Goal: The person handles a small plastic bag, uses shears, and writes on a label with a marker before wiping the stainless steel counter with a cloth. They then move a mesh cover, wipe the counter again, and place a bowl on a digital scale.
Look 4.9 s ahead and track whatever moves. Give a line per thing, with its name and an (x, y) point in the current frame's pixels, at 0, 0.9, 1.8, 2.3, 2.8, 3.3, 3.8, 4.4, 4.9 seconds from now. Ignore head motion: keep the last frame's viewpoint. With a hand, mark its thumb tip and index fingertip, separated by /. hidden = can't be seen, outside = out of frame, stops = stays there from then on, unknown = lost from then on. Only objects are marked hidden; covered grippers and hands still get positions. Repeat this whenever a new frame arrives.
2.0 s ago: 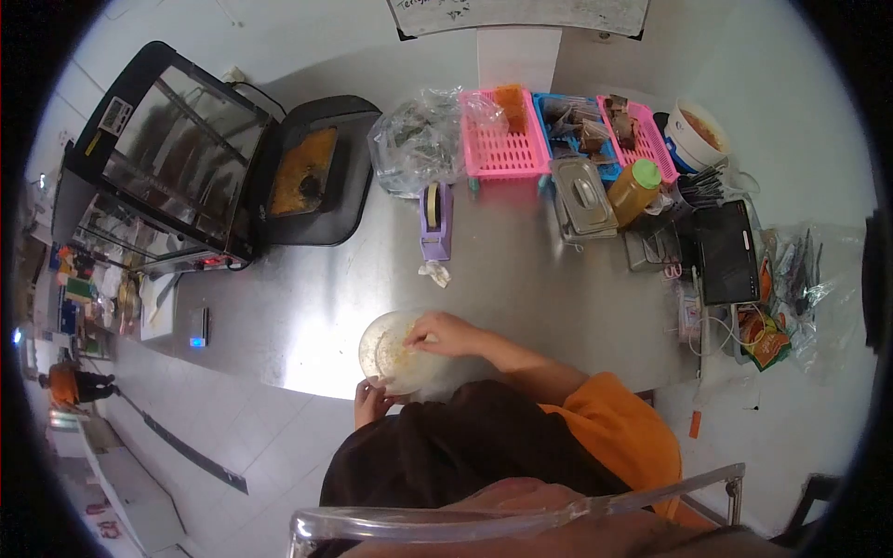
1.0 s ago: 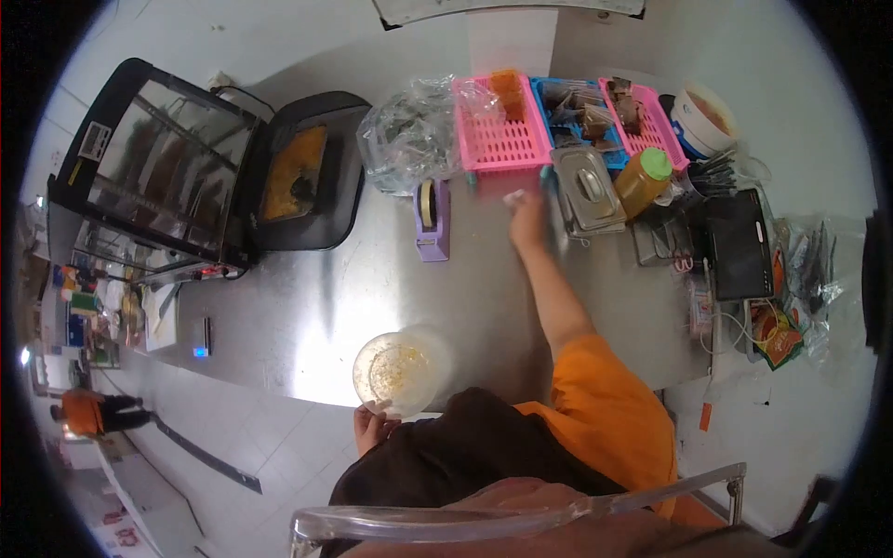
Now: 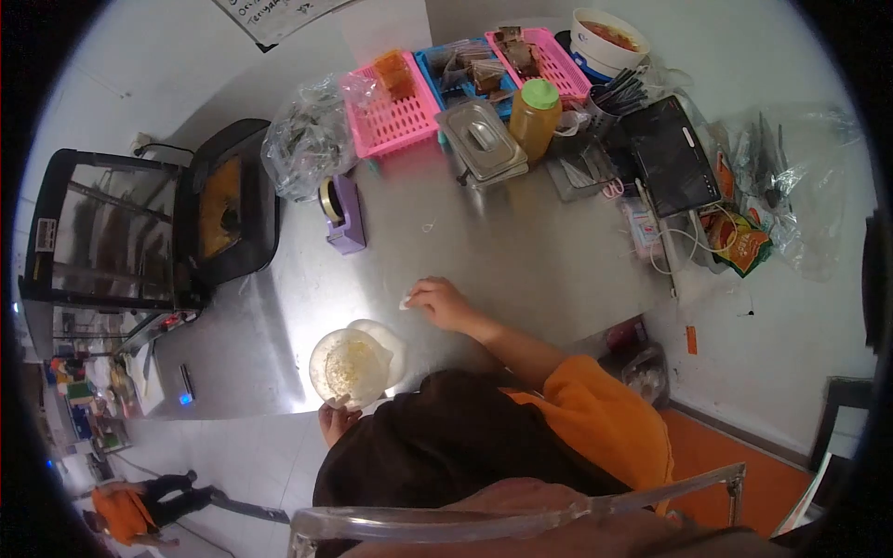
translucent plastic bowl: (349, 368) (307, 418) (345, 436) (347, 423) (334, 431) (315, 433) (304, 431) (282, 432) (276, 433)
crumpled white tissue: (406, 301) (490, 318) (484, 218) (323, 351) (298, 270) (269, 314) (260, 366) (257, 405) (266, 435)
left hand: (339, 407)/(334, 401) (297, 447)/(292, 439) (336, 460)/(330, 453) (340, 450)/(336, 445) (337, 459)/(333, 455) (323, 461)/(318, 458) (306, 456)/(301, 452) (283, 457)/(278, 452) (279, 454)/(275, 451)
right hand: (433, 295)/(418, 291) (496, 327)/(501, 318) (487, 223)/(487, 209) (330, 358)/(327, 355) (294, 280)/(301, 275) (278, 317)/(271, 314) (267, 366)/(268, 364) (264, 406)/(265, 405) (272, 421)/(274, 418)

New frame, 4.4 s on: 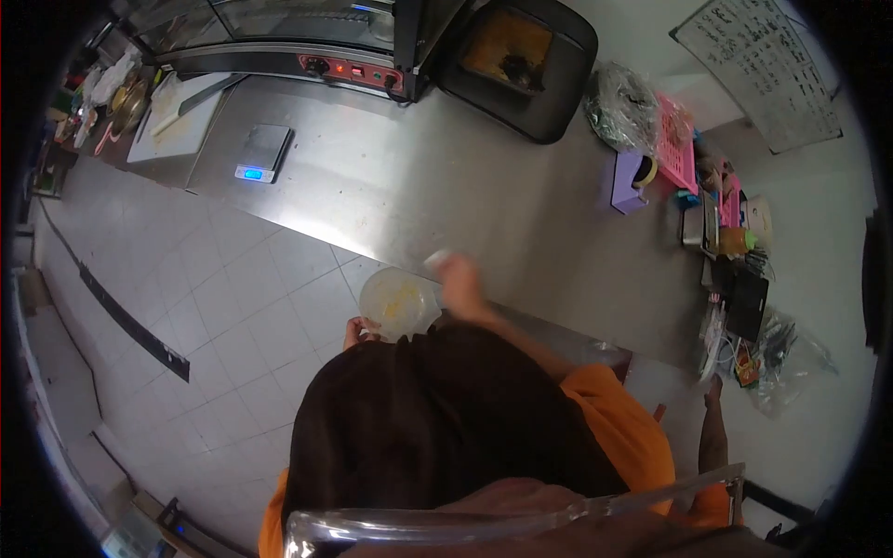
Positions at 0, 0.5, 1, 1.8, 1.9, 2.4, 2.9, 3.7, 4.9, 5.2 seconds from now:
translucent plastic bowl: (398, 303) (376, 298) (371, 288) (367, 291) (359, 285) (360, 293) (343, 281) (300, 276) (264, 271) (261, 276)
crumpled white tissue: (437, 259) (390, 298) (460, 149) (401, 235) (374, 284) (477, 114) (352, 224) (406, 132) (238, 143) (252, 119)
left hand: (375, 334)/(366, 323) (364, 326)/(353, 318) (358, 320)/(347, 310) (354, 324)/(342, 314) (351, 321)/(341, 311) (346, 327)/(334, 317) (332, 317)/(321, 309) (282, 306)/(274, 297) (251, 303)/(243, 298) (249, 309)/(241, 305)
right hand: (446, 267)/(445, 266) (416, 285)/(416, 282) (466, 164)/(455, 151) (405, 237)/(406, 238) (384, 264)/(384, 266) (479, 122)/(475, 117) (363, 228)/(356, 223) (408, 139)/(409, 138) (237, 160)/(236, 162) (240, 166)/(245, 126)

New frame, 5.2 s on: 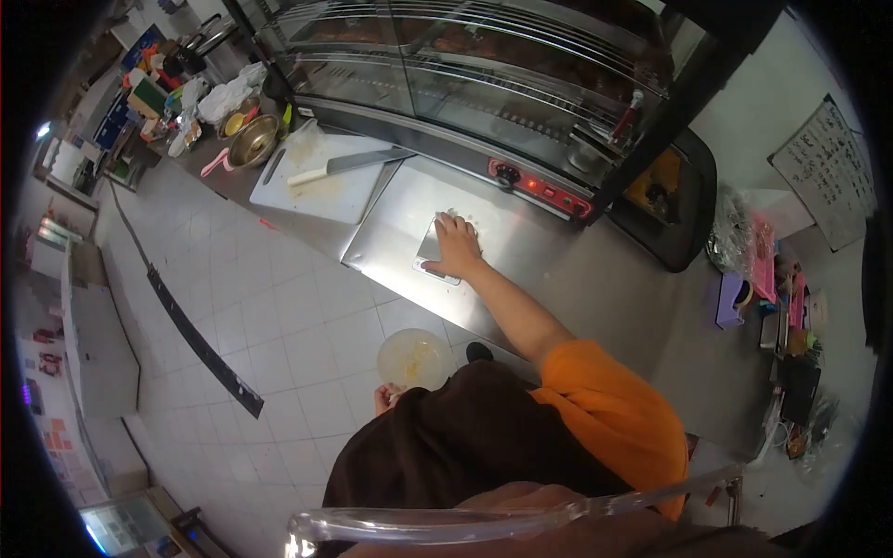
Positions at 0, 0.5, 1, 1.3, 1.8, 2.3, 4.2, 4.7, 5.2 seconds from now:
translucent plastic bowl: (414, 363) (415, 360) (428, 349) (430, 347) (434, 346) (427, 335) (397, 322) (368, 302) (364, 302)
crumpled white tissue: (446, 216) (547, 254) (628, 250) (504, 248) (516, 209) (422, 333) (558, 225) (390, 256) (413, 195)
small digital scale: (445, 251) (535, 290) (662, 299) stops
left hand: (398, 393)/(388, 387) (402, 380)/(394, 375) (405, 368)/(397, 366) (406, 366)/(398, 365) (417, 371)/(408, 368) (418, 361)/(407, 355) (374, 344)/(369, 340) (348, 326)/(344, 324) (346, 328)/(342, 324)
right hand: (429, 262)/(437, 221) (528, 300)/(541, 252) (619, 266)/(622, 250) (520, 265)/(507, 250) (524, 233)/(511, 213) (446, 343)/(423, 338) (539, 232)/(540, 220) (409, 262)/(401, 252) (418, 221)/(407, 201)

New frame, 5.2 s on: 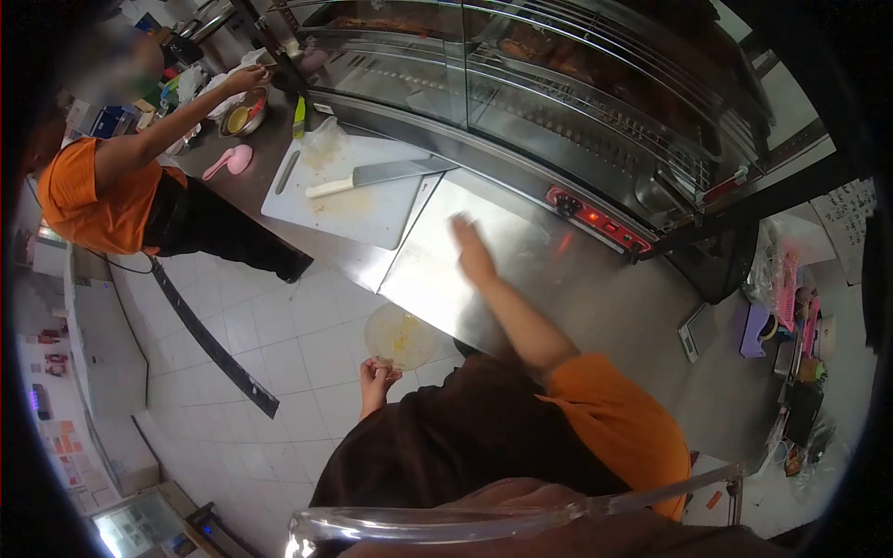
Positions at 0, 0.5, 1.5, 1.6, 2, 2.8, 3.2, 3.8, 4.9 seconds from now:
translucent plastic bowl: (402, 335) (388, 329) (396, 330) (397, 332) (419, 351) (425, 373) (428, 365) (437, 362) (448, 376)
crumpled white tissue: (459, 219) (487, 185) (394, 309) (443, 261) (527, 264) (537, 244) (499, 248) (523, 302) (611, 309)
left hand: (385, 365)/(378, 359) (376, 362)/(368, 356) (384, 361)/(376, 355) (385, 363)/(377, 358) (402, 380)/(394, 372) (409, 405)/(402, 393) (411, 396)/(406, 385) (418, 389)/(412, 381) (427, 403)/(421, 394)
right hand: (465, 249)/(452, 226) (490, 203)/(481, 185) (426, 304)/(407, 296) (461, 279)/(446, 269) (528, 282)/(521, 263) (531, 271)/(528, 246) (503, 274)/(496, 248) (540, 317)/(530, 296) (603, 331)/(604, 310)

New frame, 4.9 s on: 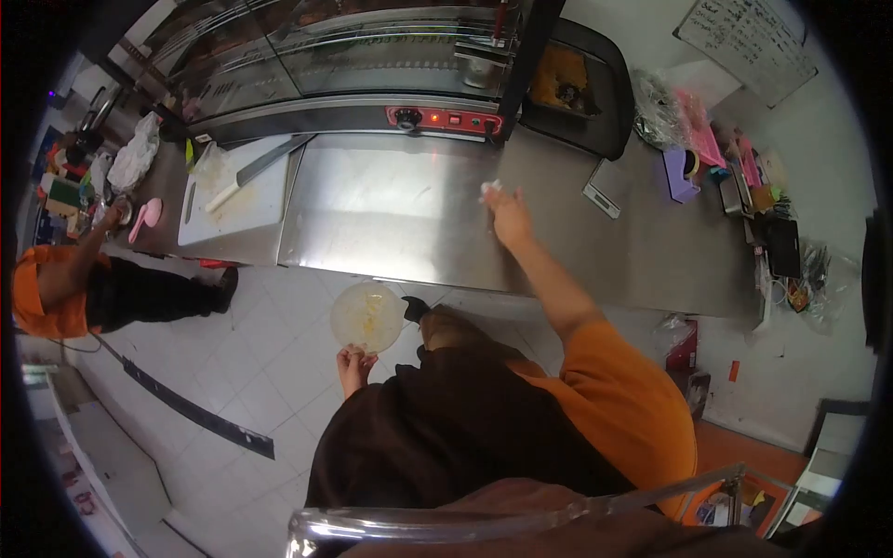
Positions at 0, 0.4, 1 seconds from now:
crumpled white tissue: (490, 190) (484, 183) (487, 228)
right hand: (492, 213)/(484, 194) (486, 208)/(483, 191) (491, 231)/(487, 229)

